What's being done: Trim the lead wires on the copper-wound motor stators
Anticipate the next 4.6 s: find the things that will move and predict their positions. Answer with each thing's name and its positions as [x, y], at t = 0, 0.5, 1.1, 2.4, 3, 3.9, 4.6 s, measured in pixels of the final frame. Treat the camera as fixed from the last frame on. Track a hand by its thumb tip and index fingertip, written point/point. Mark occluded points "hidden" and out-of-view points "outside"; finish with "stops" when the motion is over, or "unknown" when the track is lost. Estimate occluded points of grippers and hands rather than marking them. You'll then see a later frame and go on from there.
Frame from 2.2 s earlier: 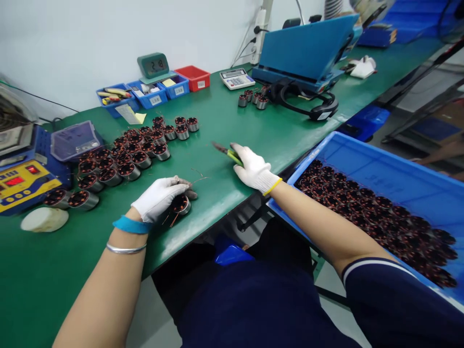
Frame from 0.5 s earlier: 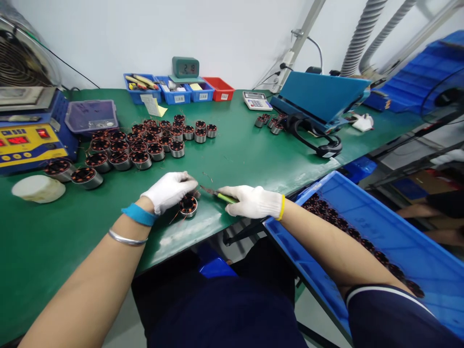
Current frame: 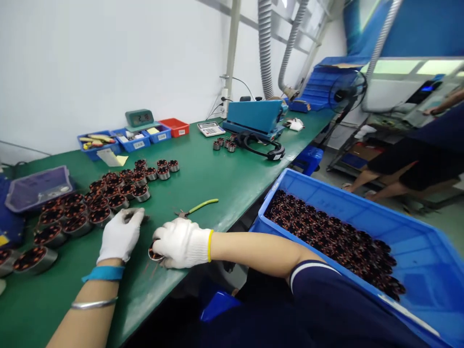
green-handled wire cutters: [193, 211] [193, 211] [193, 211] [190, 223] [211, 181] [219, 180] [219, 180]
copper-wound motor stator: [157, 251] [241, 161] [226, 153] [244, 153] stops
left hand: [143, 208]/[143, 214] [153, 209]/[149, 213] [167, 209]/[162, 210] [142, 198]/[146, 200] [141, 198]/[145, 200] [111, 200]/[119, 199] [180, 222]/[147, 211]
right hand: [159, 263]/[161, 249] [233, 174]/[241, 161] [212, 162]/[220, 152] [179, 213]/[175, 192] [210, 190]/[209, 177] [172, 179]/[164, 175] [169, 183]/[166, 179]

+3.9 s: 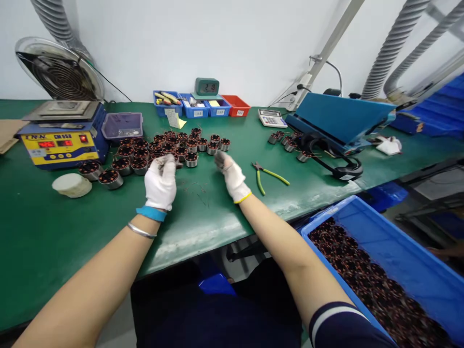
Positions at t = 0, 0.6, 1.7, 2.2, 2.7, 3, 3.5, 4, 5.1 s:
copper-wound motor stator: [111, 179] [111, 179] [161, 177] [215, 199] [213, 200] [217, 201] [217, 199] [214, 201] [213, 202]
left hand: [172, 155]/[175, 157] [216, 199]/[189, 177] [146, 149]/[140, 156] [212, 201]/[207, 176] [219, 207]/[212, 174] [225, 208]/[217, 177] [226, 207]/[220, 189] [224, 208]/[220, 197] [225, 210]/[218, 198]
right hand: [221, 156]/[213, 149] [217, 159]/[213, 154] [214, 160]/[212, 154] [223, 172]/[219, 163] [227, 197]/[218, 191] [240, 208]/[233, 202] [229, 197]/[229, 201] [228, 197]/[228, 202] [223, 197]/[223, 203]

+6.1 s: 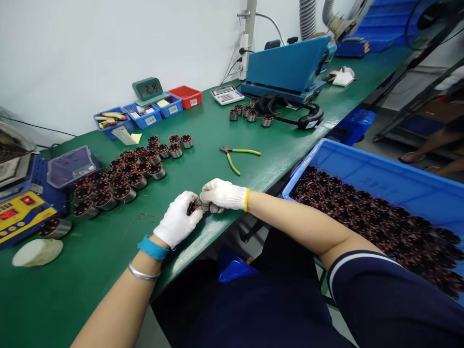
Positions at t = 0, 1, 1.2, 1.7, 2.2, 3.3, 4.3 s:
copper-wound motor stator: [194, 207] [187, 211] [187, 211] [192, 208] [193, 212] [191, 211] [203, 211]
left hand: [200, 208]/[198, 205] [188, 217]/[185, 192] [195, 220]/[188, 201] [195, 214]/[191, 199] [182, 193]/[204, 198] [193, 200]/[194, 196] [202, 217]/[200, 188]
right hand: [200, 200]/[203, 206] [202, 214]/[190, 201] [196, 213]/[195, 204] [201, 203]/[204, 208] [202, 203]/[207, 205] [201, 205]/[205, 210] [223, 226]/[225, 222]

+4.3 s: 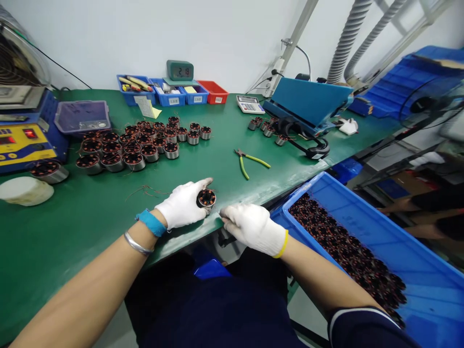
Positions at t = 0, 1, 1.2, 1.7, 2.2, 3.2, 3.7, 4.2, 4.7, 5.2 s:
copper-wound motor stator: [207, 200] [205, 206] [204, 205] [205, 204] [205, 204] [202, 206] [203, 207] [213, 197] [221, 209] [215, 204]
left hand: [205, 206]/[209, 178] [204, 190]/[203, 189] [201, 181]/[196, 179] [215, 211]/[209, 198] [213, 213]/[210, 199] [207, 215]/[208, 203] [210, 215]/[209, 206] [216, 206]/[216, 195] [221, 208]/[202, 217] [213, 186]/[217, 185]
right hand: [224, 219]/[225, 217] [213, 201]/[210, 184] [215, 202]/[210, 185] [208, 184]/[201, 176] [220, 196]/[217, 194] [219, 214]/[214, 209] [218, 204]/[214, 202] [227, 200]/[222, 198] [233, 200]/[228, 201] [231, 201]/[227, 202]

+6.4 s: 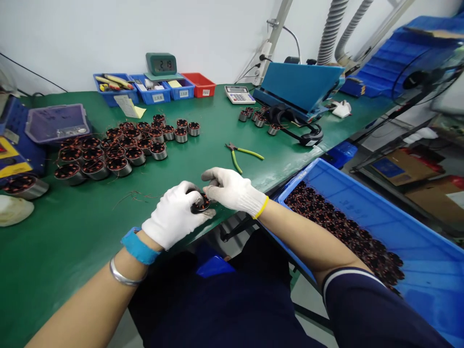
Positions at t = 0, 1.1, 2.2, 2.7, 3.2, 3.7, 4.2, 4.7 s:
copper-wound motor stator: [199, 203] [201, 204] [205, 205] [205, 195] [206, 203] [207, 215] [201, 219] [204, 206]
left hand: [210, 207]/[201, 204] [204, 211]/[203, 211] [210, 212]/[206, 203] [214, 207]/[204, 189] [198, 179]/[205, 200] [200, 194]/[187, 204] [210, 202]/[210, 190] [207, 213]/[200, 199]
right hand: [206, 190]/[203, 179] [219, 191]/[211, 182] [218, 201]/[213, 200] [222, 199]/[217, 197] [223, 198]/[221, 202] [215, 203]/[216, 205] [211, 204]/[209, 208] [221, 191]/[218, 182]

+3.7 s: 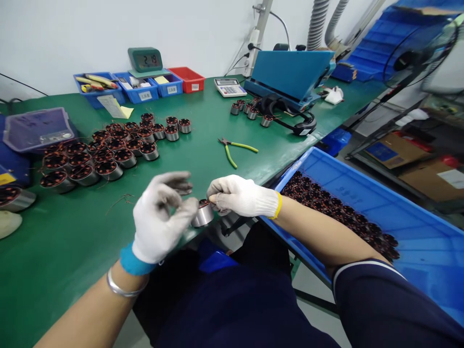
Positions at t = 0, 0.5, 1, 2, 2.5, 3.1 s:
copper-wound motor stator: [202, 213] [196, 217] [199, 204] [195, 206] [196, 200] [190, 193]
left hand: [192, 192]/[180, 204] [204, 200]/[204, 188] [204, 211]/[195, 197] [211, 215]/[195, 203] [205, 199]/[188, 198] [197, 193]/[183, 195]
right hand: [210, 200]/[210, 203] [206, 202]/[205, 205] [215, 187]/[211, 179] [220, 200]/[218, 193] [210, 190]/[207, 192] [184, 182]/[187, 187]

